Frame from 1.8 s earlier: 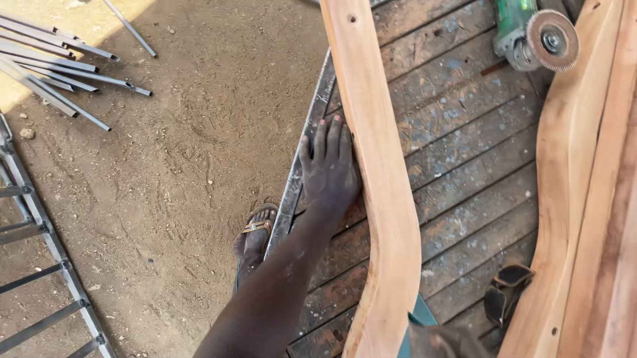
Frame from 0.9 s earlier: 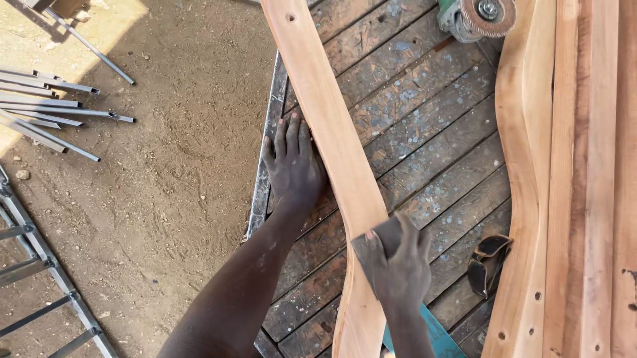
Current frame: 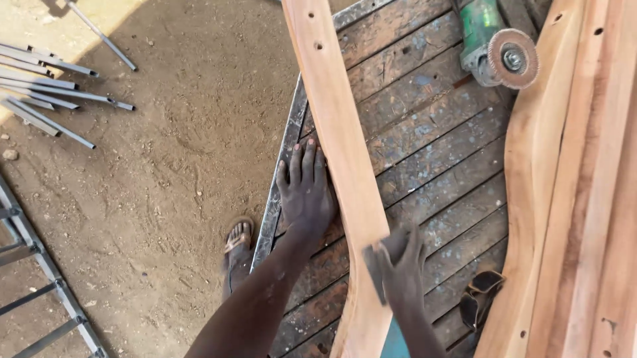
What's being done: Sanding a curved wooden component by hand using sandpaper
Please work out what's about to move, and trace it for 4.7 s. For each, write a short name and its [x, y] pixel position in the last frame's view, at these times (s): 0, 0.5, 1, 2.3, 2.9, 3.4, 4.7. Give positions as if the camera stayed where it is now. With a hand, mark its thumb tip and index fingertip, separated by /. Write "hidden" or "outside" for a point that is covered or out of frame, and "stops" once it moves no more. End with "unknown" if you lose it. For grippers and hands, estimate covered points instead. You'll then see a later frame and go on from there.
dark folded sandpaper piece: [386, 259] [387, 261] [386, 262] [385, 288] [372, 241] [366, 220] [380, 213]
right hand: [379, 243]/[416, 222] [380, 254]/[409, 246] [378, 251]/[404, 245] [369, 273]/[408, 253] [360, 231]/[396, 203] [352, 211]/[392, 187] [371, 199]/[401, 182]

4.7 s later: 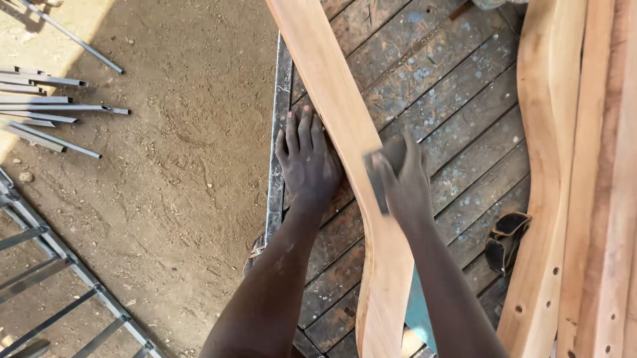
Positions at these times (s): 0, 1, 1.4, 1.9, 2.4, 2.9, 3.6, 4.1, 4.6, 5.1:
curved wooden piece with drilled holes: [370, 204] [370, 204] [370, 204] [370, 204] [370, 204] [370, 204] [356, 355] [358, 331] stops
dark folded sandpaper piece: [385, 169] [355, 93] [362, 105] [380, 152] [391, 189] [333, 78] [372, 232] [368, 199] [368, 227] [373, 233]
left hand: [324, 144]/[317, 115] [321, 150]/[313, 116] [322, 146]/[314, 113] [321, 149]/[313, 116] [321, 152]/[314, 116] [324, 159]/[315, 121] [326, 195]/[311, 166] [319, 186]/[310, 155] [313, 161]/[308, 147] [313, 161]/[308, 148]
right hand: [372, 156]/[403, 134] [343, 81]/[375, 59] [342, 92]/[377, 71] [363, 141]/[392, 123] [380, 172]/[406, 157] [320, 71]/[354, 49] [354, 230]/[399, 195] [342, 197]/[380, 169] [349, 222]/[388, 191] [348, 230]/[392, 198]

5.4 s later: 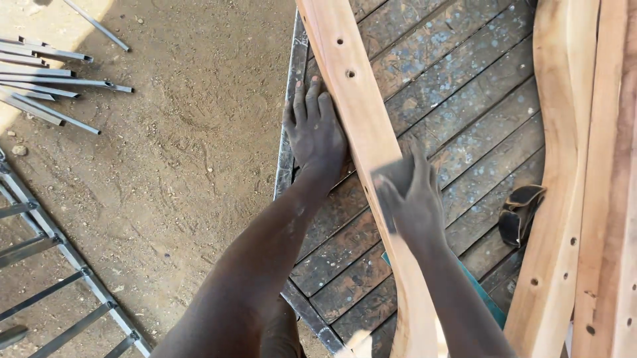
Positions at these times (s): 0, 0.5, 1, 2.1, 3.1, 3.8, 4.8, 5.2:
curved wooden piece with drilled holes: [402, 254] [402, 254] [402, 254] [402, 254] [402, 254] [326, 46] [331, 31] [328, 32]
dark folded sandpaper piece: [394, 181] [377, 135] [380, 133] [362, 92] [351, 58] [358, 39] outside outside
left hand: [333, 113]/[326, 99] [330, 113]/[327, 98] [330, 113]/[329, 98] [335, 111]/[327, 99] [333, 114]/[324, 96] outside/[293, 39] outside/[292, 41] outside/[291, 36]
right hand: [372, 181]/[411, 150] [357, 132]/[394, 104] [359, 130]/[401, 102] [341, 85]/[380, 60] [331, 51]/[369, 27] [328, 17]/[375, 20] outside outside

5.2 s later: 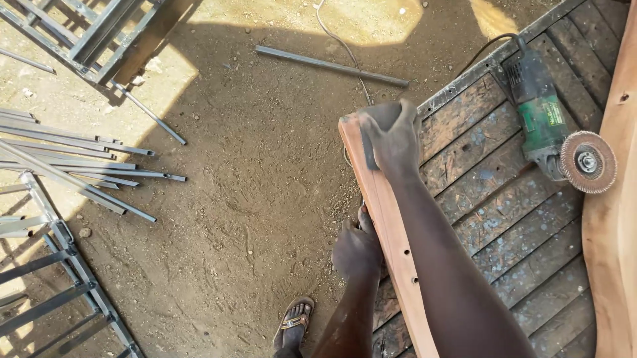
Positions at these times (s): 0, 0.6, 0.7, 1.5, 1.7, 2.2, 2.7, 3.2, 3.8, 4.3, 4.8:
curved wooden piece with drilled holes: [404, 273] [403, 292] [403, 289] [422, 324] [443, 343] [416, 304] outside outside outside outside outside
dark folded sandpaper piece: [379, 123] [380, 164] [394, 201] outside [397, 265] [431, 330] [422, 286] outside outside outside outside
left hand: [365, 209]/[359, 232] [360, 212]/[359, 234] [362, 211]/[358, 233] [362, 209]/[364, 232] [360, 210]/[359, 222] [359, 209]/[356, 224] [363, 217]/[357, 227] outside outside outside outside/[401, 341]
right hand: [359, 115]/[401, 102] [362, 162]/[396, 143] [378, 195]/[413, 180] outside/[476, 341] [382, 261]/[420, 237] [429, 325]/[459, 311] [415, 283]/[452, 265] outside outside outside outside

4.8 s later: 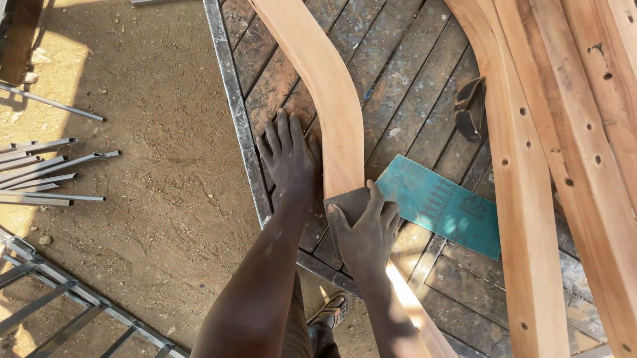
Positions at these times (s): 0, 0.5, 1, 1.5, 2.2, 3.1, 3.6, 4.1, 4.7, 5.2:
curved wooden piece with drilled holes: [336, 104] [326, 73] [337, 103] stops
dark folded sandpaper piece: [348, 211] [344, 108] [347, 113] [354, 130] [347, 88] [345, 79] [350, 111] [354, 174] [349, 207] [342, 169]
left hand: [311, 136]/[292, 117] [314, 124]/[290, 103] [314, 127]/[291, 107] [311, 127]/[289, 105] [309, 125]/[288, 105] [310, 126]/[288, 105] [309, 123]/[287, 102] [307, 128]/[286, 107] [307, 127]/[285, 106] [301, 122]/[284, 103]
right hand: [331, 206]/[370, 183] [330, 101]/[367, 83] [333, 101]/[357, 82] [341, 113]/[364, 102] [333, 71]/[355, 60] [325, 62]/[352, 59] [336, 97]/[358, 91] [336, 159]/[360, 153] [340, 200]/[368, 177] [328, 161]/[366, 136]

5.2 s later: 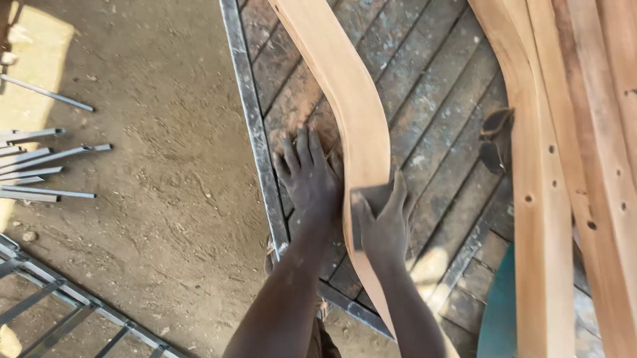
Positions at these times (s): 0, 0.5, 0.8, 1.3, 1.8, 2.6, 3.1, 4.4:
dark folded sandpaper piece: [371, 205] [380, 247] [369, 164] [379, 175] [367, 229] [372, 249] [381, 255] [366, 137]
right hand: [358, 197]/[397, 171] [363, 243]/[405, 216] [353, 160]/[400, 134] [368, 168]/[400, 147] [350, 223]/[392, 193] [355, 245]/[398, 215] [359, 251]/[404, 219] [349, 129]/[398, 108]

